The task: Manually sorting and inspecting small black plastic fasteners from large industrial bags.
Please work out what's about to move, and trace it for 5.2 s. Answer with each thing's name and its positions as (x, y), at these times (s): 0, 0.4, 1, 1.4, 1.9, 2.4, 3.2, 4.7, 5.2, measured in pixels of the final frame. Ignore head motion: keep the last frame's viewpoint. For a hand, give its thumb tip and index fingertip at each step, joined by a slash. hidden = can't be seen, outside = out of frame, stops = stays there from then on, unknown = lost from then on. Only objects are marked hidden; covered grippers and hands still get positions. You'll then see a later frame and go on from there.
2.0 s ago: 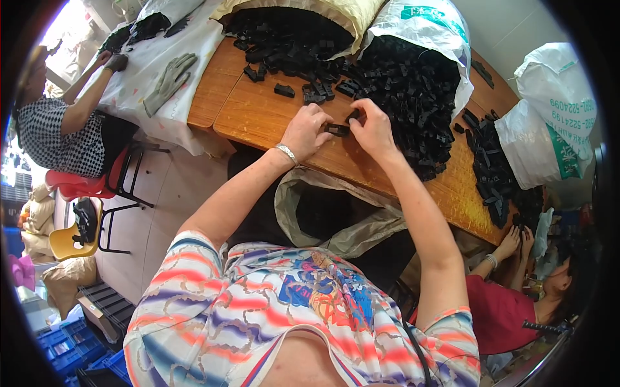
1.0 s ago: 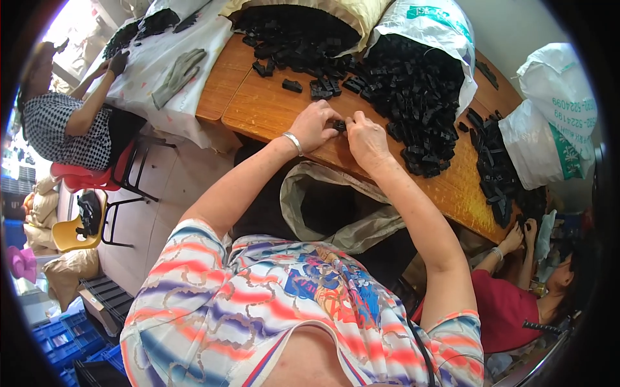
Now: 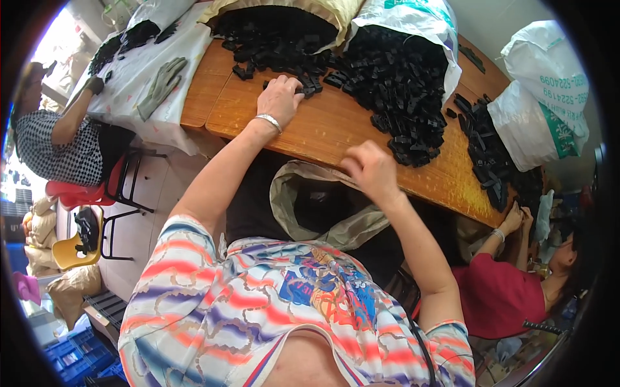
black plastic buckle frame: hidden (328, 113) (329, 121) (328, 122) (325, 122) (329, 126) hidden hidden hidden
black plastic buckle insert: hidden (372, 122) (350, 132) (349, 131) (335, 120) hidden hidden hidden hidden
black plastic buckle frame: hidden (321, 94) (321, 94) (321, 94) (321, 94) (321, 94) (327, 103) (325, 119) hidden
left hand: (303, 93)/(298, 86) (319, 117)/(316, 112) (321, 126)/(320, 114) (319, 125)/(317, 112) (321, 127)/(318, 116) (325, 122)/(318, 120) (325, 106)/(324, 94) (323, 123)/(322, 113) (268, 85)/(258, 46)
right hand: (347, 162)/(350, 153) (370, 125)/(378, 115) (356, 135)/(349, 125) (350, 132)/(353, 124) (332, 125)/(335, 117) (331, 131)/(331, 119) (361, 127)/(368, 123) (337, 127)/(334, 115) (351, 187)/(354, 173)

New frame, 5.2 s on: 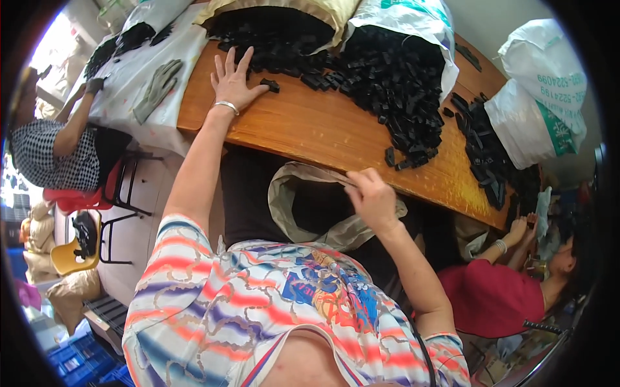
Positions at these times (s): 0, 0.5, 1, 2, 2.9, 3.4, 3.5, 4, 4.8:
black plastic buckle insert: (390, 156) (389, 157) (374, 158) (350, 134) (341, 143) hidden hidden hidden hidden
bunch of black plastic fasteners: (254, 60) (312, 86) (331, 110) (322, 104) (322, 104) (322, 104) (322, 104) hidden hidden
black plastic buckle frame: hidden hidden hidden hidden (297, 111) (297, 111) (297, 111) (299, 125) (322, 145)
left hand: (264, 87)/(253, 48) (301, 102)/(305, 79) (319, 124)/(326, 109) (327, 141)/(330, 138) (324, 148)/(324, 137) (323, 148)/(324, 137) (323, 153)/(325, 140) (294, 122)/(301, 117) (320, 152)/(321, 138)
right hand: (349, 188)/(351, 175) (386, 161)/(394, 152) (370, 166)/(381, 157) (349, 141)/(352, 130) (343, 149)/(341, 136) (338, 154)/(335, 138) (341, 159)/(337, 143) (385, 168)/(385, 158) (333, 152)/(331, 138)

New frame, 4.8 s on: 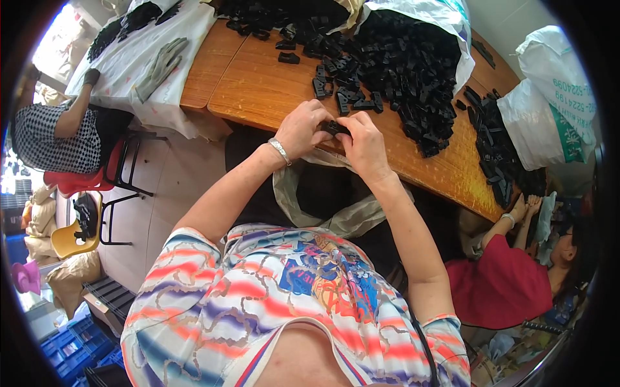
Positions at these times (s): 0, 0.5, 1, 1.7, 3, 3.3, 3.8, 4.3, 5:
black plastic buckle frame: hidden hidden (322, 89) (344, 122) (331, 128) hidden hidden hidden hidden
black plastic buckle frame: hidden hidden hidden hidden hidden hidden (331, 116) (341, 124) (342, 125)
black plastic buckle insert: hidden hidden hidden hidden hidden hidden (401, 130) (376, 139) (375, 132)
left hand: (327, 134)/(328, 120) (325, 135)/(329, 122) (311, 95)/(317, 92) (327, 130)/(344, 125) (328, 131)/(333, 121) (324, 106)/(334, 98) (322, 116)/(326, 111) (329, 131)/(332, 116) (333, 133)/(331, 119)
right hand: (341, 134)/(339, 119) (343, 141)/(338, 125) (394, 147)/(396, 137) (384, 134)/(389, 128) (345, 139)/(342, 124) (338, 179)/(337, 168) (399, 135)/(405, 126) (385, 131)/(383, 119) (377, 137)/(380, 126)

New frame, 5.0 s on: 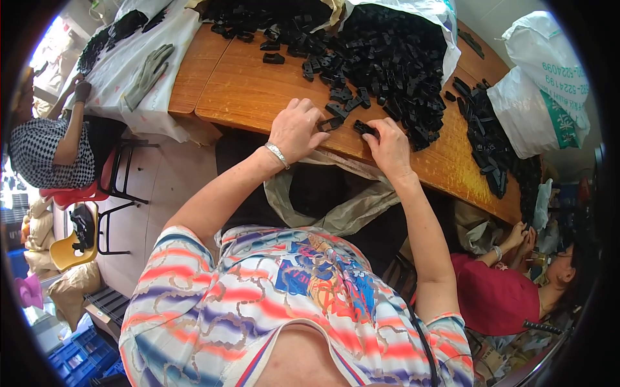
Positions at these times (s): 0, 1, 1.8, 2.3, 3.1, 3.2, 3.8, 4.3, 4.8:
black plastic buckle frame: (330, 124) (322, 145) hidden hidden hidden hidden hidden hidden hidden
black plastic buckle frame: (336, 110) (336, 110) (333, 119) (321, 115) (326, 119) (322, 119) (316, 125) (316, 154) hidden
black plastic buckle insert: hidden hidden (401, 143) (397, 143) (343, 133) (349, 125) (329, 126) hidden hidden
left hand: (322, 132)/(320, 118) (308, 147)/(312, 134) (328, 114)/(330, 108) (314, 111)/(315, 105) (321, 127)/(318, 112) (313, 125)/(313, 113) (311, 130)/(316, 119) (308, 139)/(315, 129) (332, 100)/(333, 92)
right hand: (367, 134)/(370, 123) (338, 156)/(338, 140) (397, 145)/(402, 135) (397, 147)/(397, 140) (346, 139)/(350, 129) (351, 132)/(356, 122) (330, 130)/(328, 119) (328, 159)/(326, 144) (362, 119)/(366, 108)

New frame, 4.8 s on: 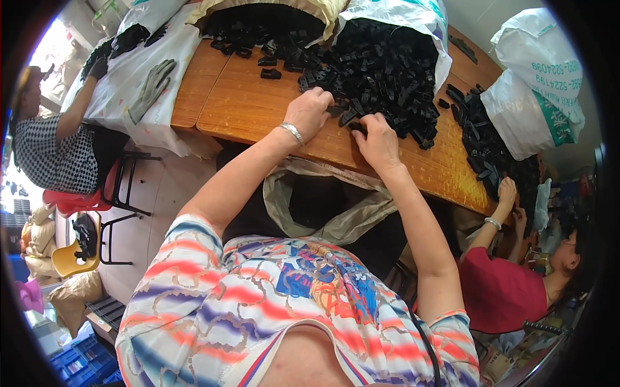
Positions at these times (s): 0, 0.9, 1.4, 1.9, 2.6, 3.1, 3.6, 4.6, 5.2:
black plastic buckle frame: (335, 109) (321, 132) (320, 134) hidden hidden hidden hidden hidden hidden
black plastic buckle insert: (357, 127) (335, 131) hidden hidden hidden hidden hidden hidden hidden
black plastic buckle frame: hidden hidden hidden (348, 115) (337, 126) (331, 127) (324, 181) hidden hidden
black plastic buckle frame: hidden hidden hidden hidden hidden hidden (340, 103) (335, 117) (335, 128)
left hand: (328, 113)/(329, 105) (318, 137)/(319, 125) (318, 137)/(319, 125) (344, 123)/(342, 107) (332, 133)/(332, 120) (331, 133)/(332, 121) (332, 111)/(338, 102) (332, 120)/(330, 111) (328, 137)/(331, 129)
right hand: (358, 130)/(362, 120) (335, 137)/(337, 126) (327, 144)/(329, 130) (330, 180)/(333, 169) (361, 132)/(365, 121) (342, 138)/(339, 122) (330, 181)/(330, 170) (365, 131)/(366, 126) (359, 134)/(363, 125)

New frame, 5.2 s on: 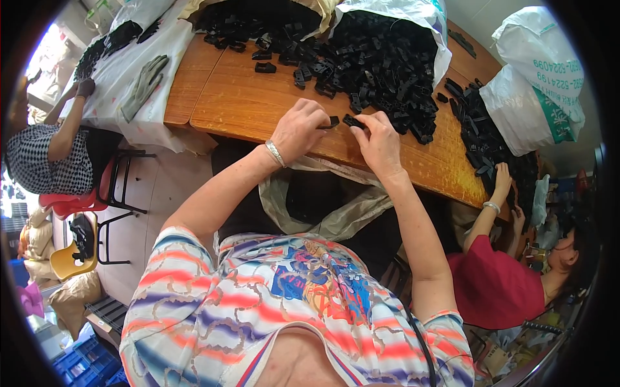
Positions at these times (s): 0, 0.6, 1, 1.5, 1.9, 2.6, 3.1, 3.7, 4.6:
black plastic buckle frame: (330, 122) (320, 122) (322, 174) hidden hidden hidden hidden hidden hidden
black plastic buckle frame: hidden hidden hidden (355, 112) (338, 129) (333, 128) (332, 128) hidden hidden
black plastic buckle insert: hidden hidden hidden hidden (371, 125) (348, 127) hidden hidden hidden
left hand: (324, 132)/(327, 124) (319, 128)/(319, 116) (318, 119)/(327, 110) (343, 109)/(351, 103) (334, 136)/(334, 120) (328, 133)/(327, 120) (327, 132)/(327, 121) (324, 92)/(326, 84) (326, 127)/(326, 116)
right hand: (355, 128)/(359, 119) (335, 133)/(329, 115) (326, 172)/(328, 158) (391, 129)/(395, 119) (368, 127)/(376, 123) (347, 134)/(350, 123) (339, 138)/(340, 121) (347, 144)/(352, 137) (364, 136)/(367, 127)

